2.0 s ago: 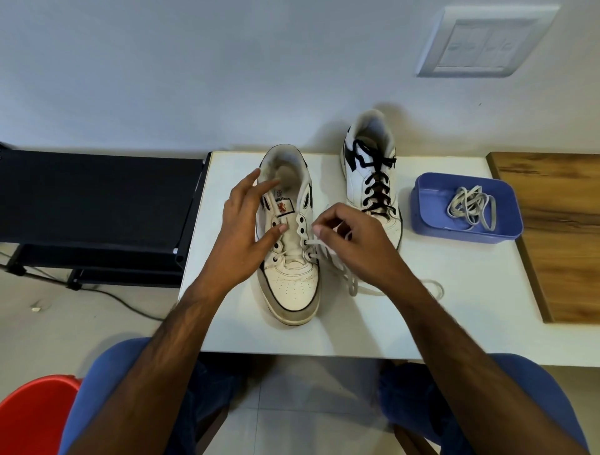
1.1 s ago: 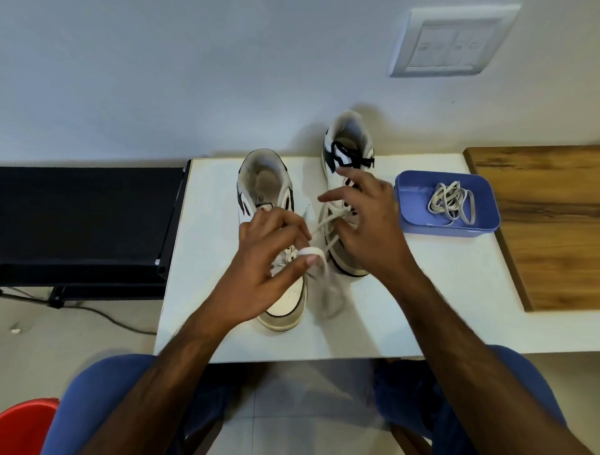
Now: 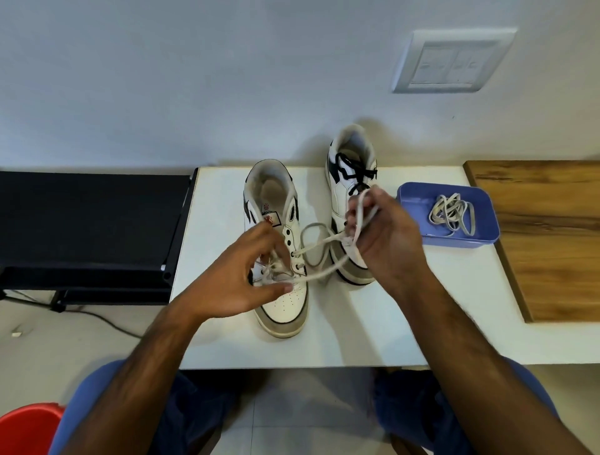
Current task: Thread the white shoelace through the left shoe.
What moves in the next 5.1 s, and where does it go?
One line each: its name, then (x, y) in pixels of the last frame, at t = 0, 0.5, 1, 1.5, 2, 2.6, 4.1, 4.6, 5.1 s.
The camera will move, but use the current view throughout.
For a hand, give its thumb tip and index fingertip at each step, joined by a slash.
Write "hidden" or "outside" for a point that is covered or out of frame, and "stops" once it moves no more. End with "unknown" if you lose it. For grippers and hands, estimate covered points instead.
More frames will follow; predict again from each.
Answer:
white sneaker with red tongue logo: (277, 249) (277, 249) (277, 249) (277, 249) (277, 249) (273, 250) (279, 258) (279, 257) (263, 260)
white shoelace: (330, 253) (301, 258) (297, 251) (325, 262) (289, 268) (288, 270) (276, 279) (276, 276) (282, 271)
left hand: (290, 285)/(284, 269) (297, 249)/(291, 230) (282, 243)/(280, 251) (296, 286)/(284, 289) (274, 241)/(248, 224) (263, 251)/(248, 231) (264, 261)/(258, 244) (274, 270)/(262, 267) (231, 223)/(229, 239)
right hand: (366, 189)/(361, 203) (298, 235)/(285, 244) (310, 226)/(304, 237) (357, 191)/(346, 200) (302, 245)/(288, 236) (296, 255)/(298, 251) (278, 264)/(279, 259) (283, 267)/(273, 261) (299, 258)/(291, 245)

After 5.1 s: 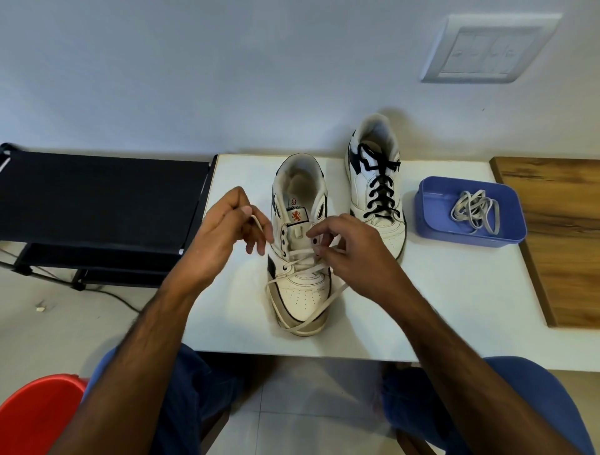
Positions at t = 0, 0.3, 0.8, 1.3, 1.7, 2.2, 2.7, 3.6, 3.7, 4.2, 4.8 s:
white shoelace: (300, 260) (306, 260) (307, 243) (301, 242) (303, 242) (290, 246) (287, 246) (270, 250) (264, 247) (280, 254) (286, 262)
left hand: (251, 209)/(249, 225) (289, 256)/(276, 252) (264, 229)/(258, 241) (241, 194)/(227, 206) (279, 243)/(268, 257) (268, 234)/(245, 240) (260, 215)/(254, 239) (196, 183)/(198, 203) (193, 180)/(193, 203) (269, 242)/(258, 246) (263, 262)/(258, 264)
right hand: (318, 248)/(309, 234) (319, 250)/(324, 249) (350, 209)/(360, 238) (329, 222)/(328, 236) (327, 223)/(324, 236) (304, 244)/(301, 250) (309, 240)/(300, 241) (311, 253)/(310, 249) (311, 253)/(310, 250) (311, 247)/(310, 247) (305, 255)/(314, 251)

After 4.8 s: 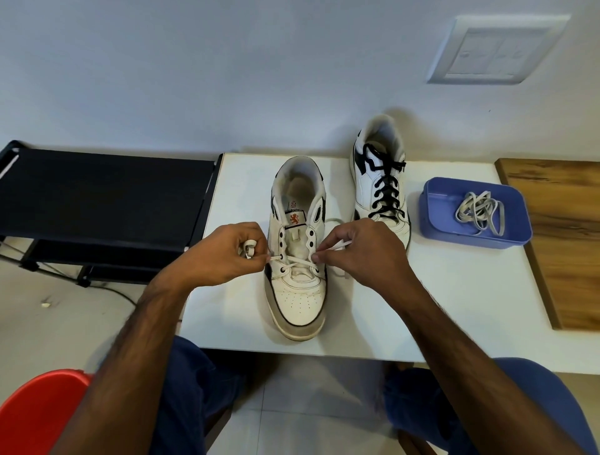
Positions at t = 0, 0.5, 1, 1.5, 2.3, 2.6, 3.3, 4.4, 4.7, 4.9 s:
white shoelace: (291, 261) (289, 269) (266, 264) (287, 234) (297, 210) (282, 200) (303, 270) (294, 254) (305, 261) (305, 262)
left hand: (268, 261)/(263, 263) (258, 231)/(262, 241) (226, 194)/(244, 182) (281, 233)/(288, 199) (255, 219)/(259, 215) (200, 205)/(208, 189) (319, 249)/(321, 226) (298, 252)/(297, 244) (310, 250)/(308, 244) (310, 251)/(309, 246)
right hand: (310, 254)/(319, 251) (323, 242)/(326, 254) (319, 231)/(309, 221) (299, 240)/(291, 213) (340, 210)/(335, 205) (363, 200)/(355, 188) (319, 242)/(297, 225) (306, 259)/(319, 252) (316, 259)/(320, 252) (320, 259)/(321, 252)

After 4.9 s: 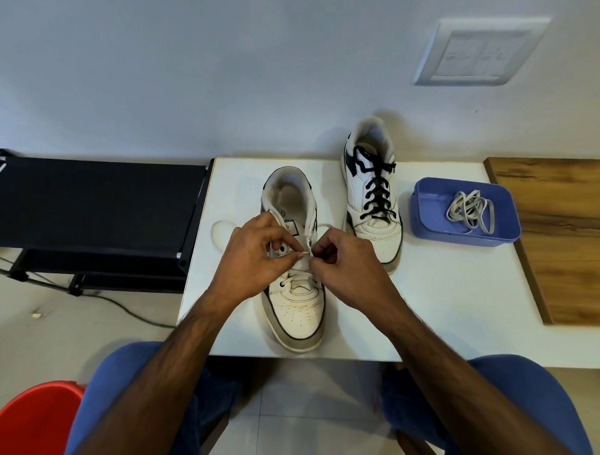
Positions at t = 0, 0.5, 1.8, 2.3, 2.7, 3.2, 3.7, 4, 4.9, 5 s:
white shoelace: (298, 265) (301, 266) (317, 257) (325, 251) (353, 227) (321, 254) (326, 247) (321, 255) (342, 260) (342, 269)
left hand: (303, 254)/(302, 248) (308, 256)/(306, 249) (313, 269)/(295, 221) (313, 268)/(295, 222) (313, 269)/(298, 226) (284, 221)/(286, 209) (296, 261)/(285, 207) (293, 272)/(280, 215) (326, 294)/(322, 278) (334, 290)/(329, 279)
right hand: (312, 261)/(313, 254) (311, 261)/(313, 254) (321, 245)/(324, 247) (313, 251)/(319, 247) (384, 189)/(391, 197) (314, 246)/(319, 250) (328, 227)/(330, 235) (316, 239)/(316, 246) (371, 219)/(353, 200) (374, 221)/(348, 207)

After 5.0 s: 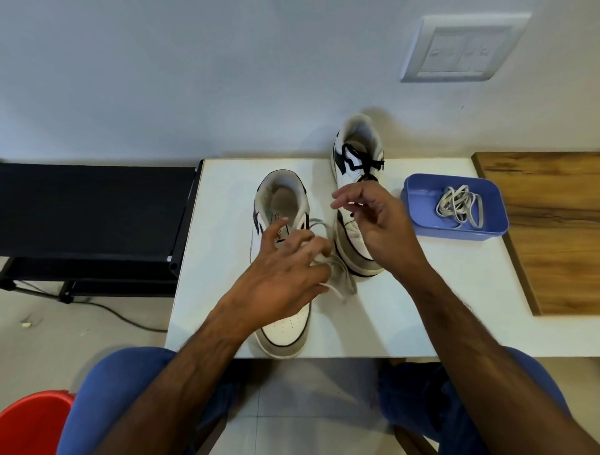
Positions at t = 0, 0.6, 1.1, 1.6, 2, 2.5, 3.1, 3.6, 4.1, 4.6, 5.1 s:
white shoelace: (333, 267) (333, 229) (333, 251) (306, 257) (303, 248) (320, 246) (306, 255) (299, 271) (285, 277) (279, 277) (276, 274)
left hand: (326, 289)/(321, 278) (296, 253)/(270, 270) (296, 242)/(292, 228) (300, 250)/(298, 228) (277, 228)/(281, 230) (278, 283)/(264, 293) (261, 215)/(247, 214) (285, 248)/(256, 207) (263, 247)/(257, 205) (260, 246)/(257, 204) (254, 247)/(252, 217)
right hand: (363, 218)/(337, 205) (389, 172)/(395, 198) (344, 197)/(338, 212) (299, 245)/(292, 242) (310, 231)/(301, 237) (382, 176)/(380, 194) (318, 229)/(303, 218) (306, 244)/(293, 246) (278, 258)/(274, 250) (274, 258)/(272, 255) (273, 262)/(264, 257)

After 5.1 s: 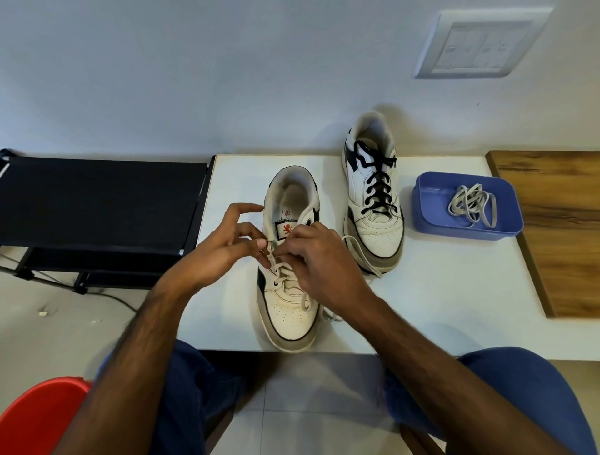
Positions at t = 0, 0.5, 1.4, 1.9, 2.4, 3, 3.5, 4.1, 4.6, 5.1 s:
white shoelace: (287, 269) (289, 260) (301, 253) (300, 251) (297, 254) (298, 254) (290, 253) (289, 251) (286, 259) (292, 254)
left hand: (266, 242)/(264, 213) (273, 254)/(269, 264) (263, 232)/(252, 253) (279, 253)/(257, 238) (278, 263)/(270, 259) (277, 255)/(268, 256) (253, 212)/(239, 227) (272, 253)/(268, 238) (235, 235)/(225, 248) (270, 254)/(242, 243)
right hand: (284, 258)/(275, 252) (287, 259)/(279, 234) (310, 222)/(325, 248) (315, 220)/(306, 236) (310, 226)/(302, 241) (314, 225)/(305, 238) (307, 230)/(301, 244) (307, 233)/(300, 242) (303, 240)/(288, 236) (309, 252)/(298, 239)

